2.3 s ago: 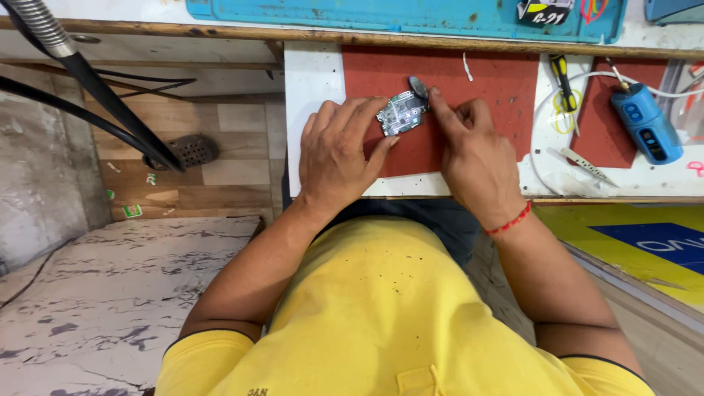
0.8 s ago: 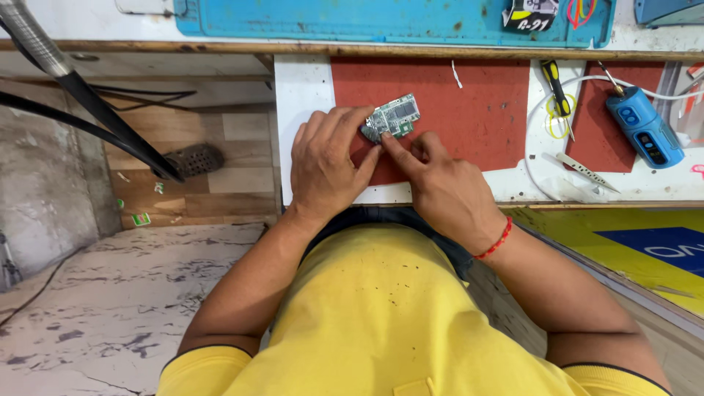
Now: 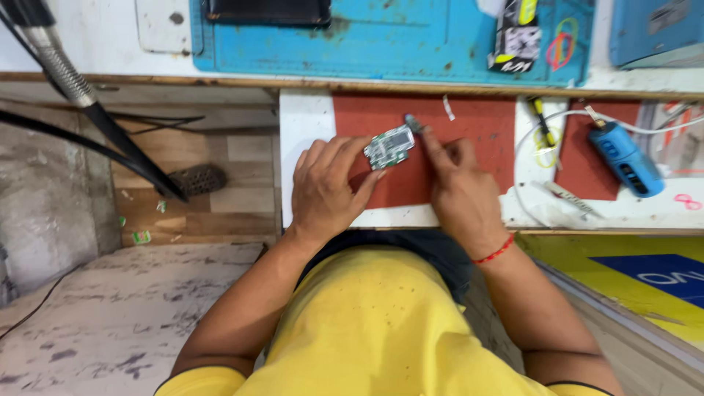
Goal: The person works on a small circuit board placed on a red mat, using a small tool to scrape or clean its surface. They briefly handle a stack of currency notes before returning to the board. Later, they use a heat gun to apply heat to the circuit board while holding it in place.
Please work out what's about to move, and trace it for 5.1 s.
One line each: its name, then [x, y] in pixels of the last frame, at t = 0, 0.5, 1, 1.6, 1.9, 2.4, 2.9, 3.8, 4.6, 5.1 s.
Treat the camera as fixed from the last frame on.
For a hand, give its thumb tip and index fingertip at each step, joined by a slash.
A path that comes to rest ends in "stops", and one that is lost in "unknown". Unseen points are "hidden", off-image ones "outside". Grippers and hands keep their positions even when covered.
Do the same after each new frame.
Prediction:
small green circuit board: [388, 146] [389, 140] [389, 156] [389, 152] [386, 150] [388, 156] [391, 156] [385, 161] stops
purple toothbrush: [416, 126] [407, 116] [392, 142] [398, 155] [417, 117] [416, 142] [419, 131] [468, 132] [474, 112] [439, 116]
black heat gun with hose: [31, 15] [31, 15] [31, 15] [31, 15] [31, 15] [31, 15] [31, 15] [31, 15] [150, 131] [312, 287]
left hand: [380, 176]/[368, 141] [380, 168]/[370, 132] [382, 178]/[372, 140] [381, 179]/[371, 140] [391, 169]/[378, 130] [386, 177]/[372, 141] [385, 180]/[374, 144] [327, 134]/[299, 94] [113, 111]/[137, 99] [342, 284]/[332, 226]
right hand: [437, 194]/[412, 154] [429, 177]/[403, 141] [426, 185]/[399, 149] [434, 189]/[408, 150] [437, 185]/[409, 149] [437, 193]/[419, 155] [445, 186]/[416, 158] [463, 168]/[469, 138] [497, 152]/[490, 123] [356, 246]/[362, 203]

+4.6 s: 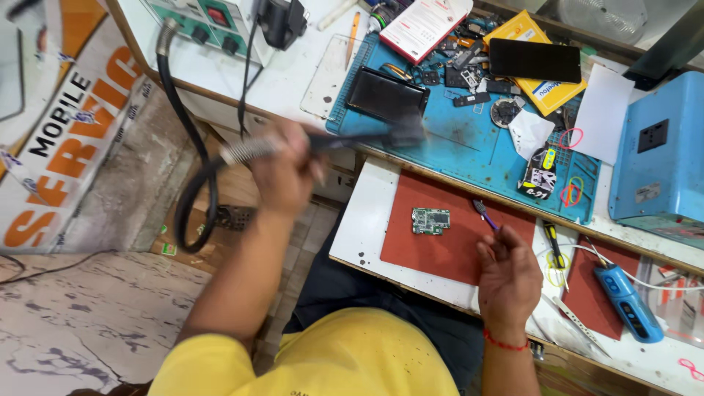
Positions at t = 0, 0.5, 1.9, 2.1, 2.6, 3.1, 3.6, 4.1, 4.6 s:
small green circuit board: [430, 221] [430, 221] [422, 246] [431, 244] [429, 243] [420, 238] [422, 237] [433, 236] [429, 239]
purple toothbrush: [493, 224] [470, 222] stops
black heat gun with hose: [328, 143] [372, 260] [345, 233] [342, 233] [349, 243] [349, 243] [350, 243] [354, 246] [346, 246]
left hand: [292, 132]/[302, 132] [382, 281]/[385, 244] [385, 233]/[386, 228] [387, 231]/[387, 226] [392, 238]/[391, 226] [395, 242]/[391, 228] [391, 238]/[388, 223] [394, 241]/[392, 227] [394, 243]/[388, 226]
right hand: [506, 253]/[504, 233] [383, 283]/[401, 249] [440, 254]/[441, 235] [446, 252]/[443, 230] [442, 251]/[441, 230] stops

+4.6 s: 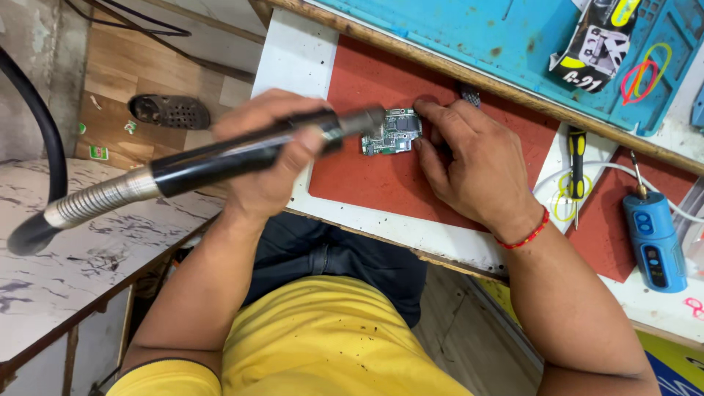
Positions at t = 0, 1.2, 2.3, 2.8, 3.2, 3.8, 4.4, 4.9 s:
black heat gun with hose: [255, 152] [269, 166] [286, 167] [270, 163] [283, 174] [281, 158] [269, 148] [277, 151]
left hand: [325, 144]/[323, 112] [330, 151]/[326, 121] [341, 156]/[326, 117] [338, 156]/[326, 118] [341, 162]/[328, 122] [346, 155]/[336, 123] [341, 150]/[330, 115] [345, 152]/[334, 117]

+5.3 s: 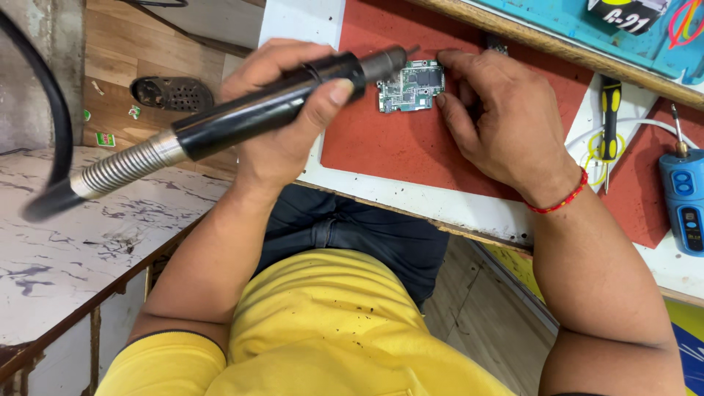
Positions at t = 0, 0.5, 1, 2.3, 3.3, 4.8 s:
small green circuit board: [410, 86] [412, 86] [410, 81] [415, 88] [408, 95] [401, 106]
black heat gun with hose: [277, 103] [281, 103] [282, 107] [294, 116] [295, 114] [271, 150]
left hand: [356, 101]/[338, 67] [351, 103]/[337, 67] [357, 104]/[342, 67] [361, 100]/[350, 75] [360, 108]/[348, 80] [334, 131]/[322, 98]
right hand: [441, 97]/[443, 63] [442, 96]/[443, 62] [443, 96]/[444, 63] [449, 96]/[446, 56] [443, 104]/[439, 65] [441, 119]/[435, 84]

